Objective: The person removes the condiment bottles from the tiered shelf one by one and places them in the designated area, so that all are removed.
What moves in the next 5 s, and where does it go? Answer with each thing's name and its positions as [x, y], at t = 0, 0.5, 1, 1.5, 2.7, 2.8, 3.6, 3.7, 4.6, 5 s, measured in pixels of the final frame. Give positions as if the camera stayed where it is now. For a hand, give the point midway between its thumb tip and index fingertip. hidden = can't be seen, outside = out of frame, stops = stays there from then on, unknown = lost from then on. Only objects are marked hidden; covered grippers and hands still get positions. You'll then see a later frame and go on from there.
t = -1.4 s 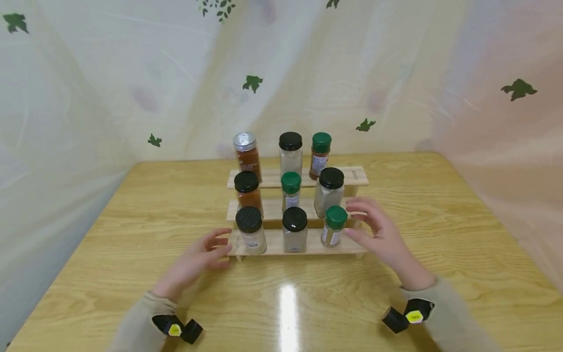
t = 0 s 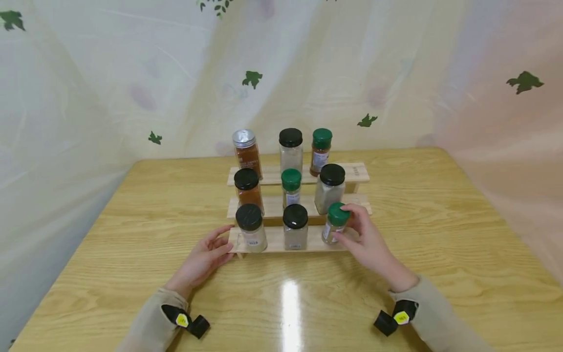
small green-lidded spice bottle: [335, 223] [347, 216] [363, 205] [381, 193] [384, 183] stops
right hand: [338, 221] [351, 213] [368, 202] [387, 187] [387, 176] [386, 177] [381, 177] [382, 177] [398, 167] [386, 178]

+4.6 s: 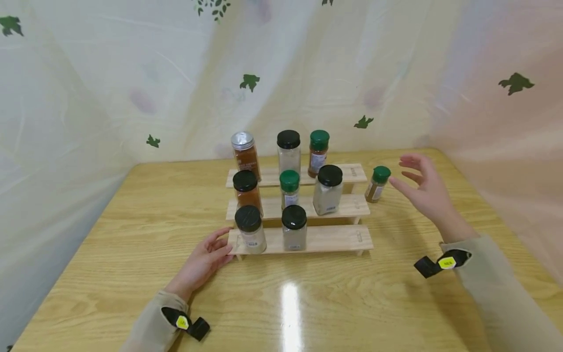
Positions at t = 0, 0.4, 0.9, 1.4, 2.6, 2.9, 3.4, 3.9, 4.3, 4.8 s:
black-lidded jar of gray spice: [294, 228] [294, 228] [294, 228] [294, 228] [294, 228] [294, 228] [293, 228] [293, 228] [299, 232] [337, 229]
right hand: [394, 167] [382, 178] [342, 203] [310, 216] [291, 231] [293, 227] [293, 226] [293, 227] [300, 232] [339, 232]

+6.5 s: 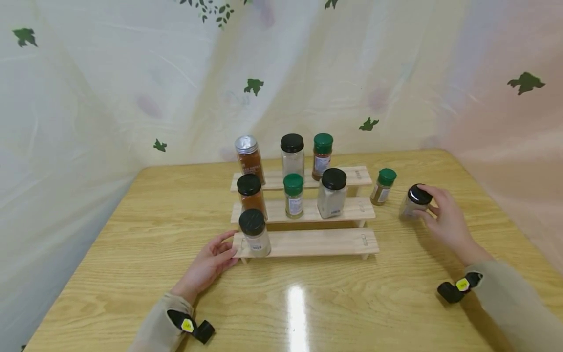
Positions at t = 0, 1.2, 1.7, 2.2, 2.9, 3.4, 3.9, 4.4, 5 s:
black-lidded jar of gray spice: [415, 201] [409, 187] stops
right hand: [419, 199] [413, 181] [412, 181] [413, 181] [421, 168] [397, 164] [343, 194] [277, 219] [253, 230]

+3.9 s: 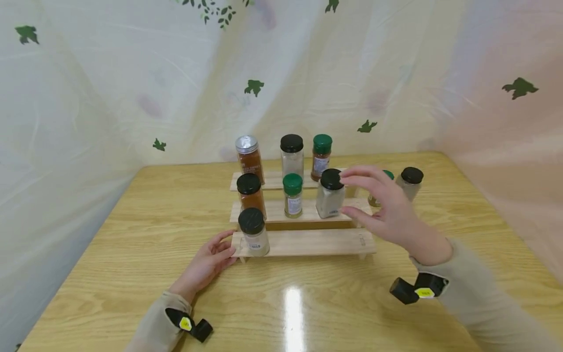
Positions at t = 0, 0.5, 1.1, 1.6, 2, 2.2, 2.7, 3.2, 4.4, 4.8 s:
round black-lidded jar of off-white powder: [254, 232] [254, 232] [254, 232] [254, 232] [253, 231] [253, 231] [253, 230] [255, 231] [341, 242] [391, 231]
right hand: [342, 194] [277, 217] [252, 228] [251, 233] [249, 233] [249, 233] [249, 231] [250, 233] [336, 242] [386, 231]

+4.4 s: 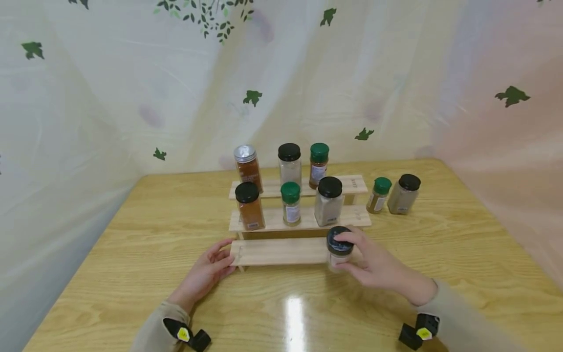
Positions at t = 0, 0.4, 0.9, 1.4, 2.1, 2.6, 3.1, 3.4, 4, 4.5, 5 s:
round black-lidded jar of off-white powder: [340, 249] [389, 237] [423, 222] [433, 209] [432, 197] [430, 193] stops
right hand: [334, 249] [384, 238] [422, 219] [434, 201] [434, 190] [433, 187] [433, 186] [433, 185] [431, 183] [434, 173] [389, 179]

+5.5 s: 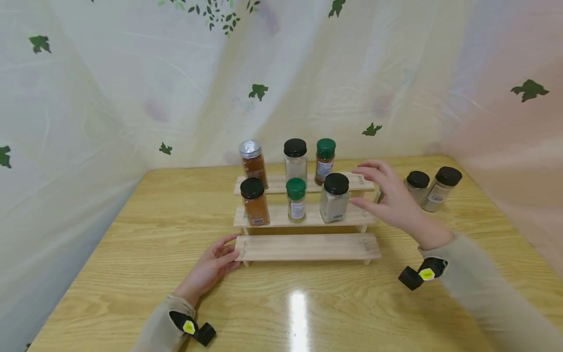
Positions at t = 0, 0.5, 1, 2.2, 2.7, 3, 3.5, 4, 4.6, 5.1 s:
square black-lidded jar of pale seasoning: [334, 198] [334, 198] [334, 198] [334, 199] [333, 199] [334, 199] [334, 199] [334, 199] [358, 204] [383, 207]
right hand: [352, 186] [339, 192] [334, 197] [331, 198] [330, 198] [330, 198] [330, 198] [332, 197] [357, 204] [383, 207]

